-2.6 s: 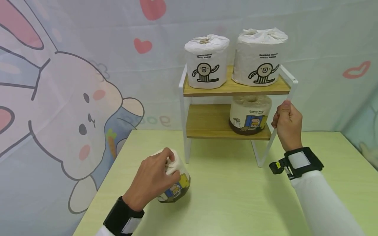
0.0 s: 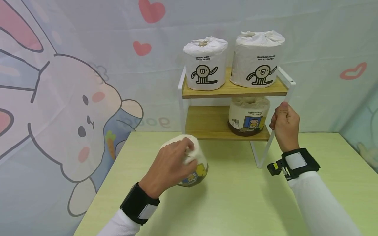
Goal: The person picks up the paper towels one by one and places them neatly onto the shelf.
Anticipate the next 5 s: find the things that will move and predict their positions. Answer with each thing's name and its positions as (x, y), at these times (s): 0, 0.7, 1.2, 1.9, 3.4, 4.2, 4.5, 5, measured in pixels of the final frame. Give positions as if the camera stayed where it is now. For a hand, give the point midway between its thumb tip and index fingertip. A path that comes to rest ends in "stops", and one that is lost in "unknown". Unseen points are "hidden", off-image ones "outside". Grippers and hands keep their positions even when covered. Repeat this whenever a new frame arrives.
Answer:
cream toilet paper roll with colorful cartoon wrapper: (186, 161) (190, 157) (192, 155) (194, 151) (199, 140) (202, 135) (202, 134) (203, 130)
left hand: (197, 152) (199, 151) (203, 149) (206, 147) (211, 139) (215, 136) (215, 135) (217, 132)

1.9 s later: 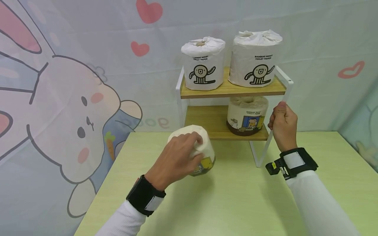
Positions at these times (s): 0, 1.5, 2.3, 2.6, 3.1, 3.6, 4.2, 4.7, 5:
cream toilet paper roll with colorful cartoon wrapper: (193, 151) (197, 140) (201, 135) (201, 134) (202, 130) (204, 128) (205, 128) (205, 123) (205, 120)
left hand: (205, 147) (210, 139) (213, 136) (214, 135) (215, 132) (219, 129) (214, 128) (213, 122) (211, 119)

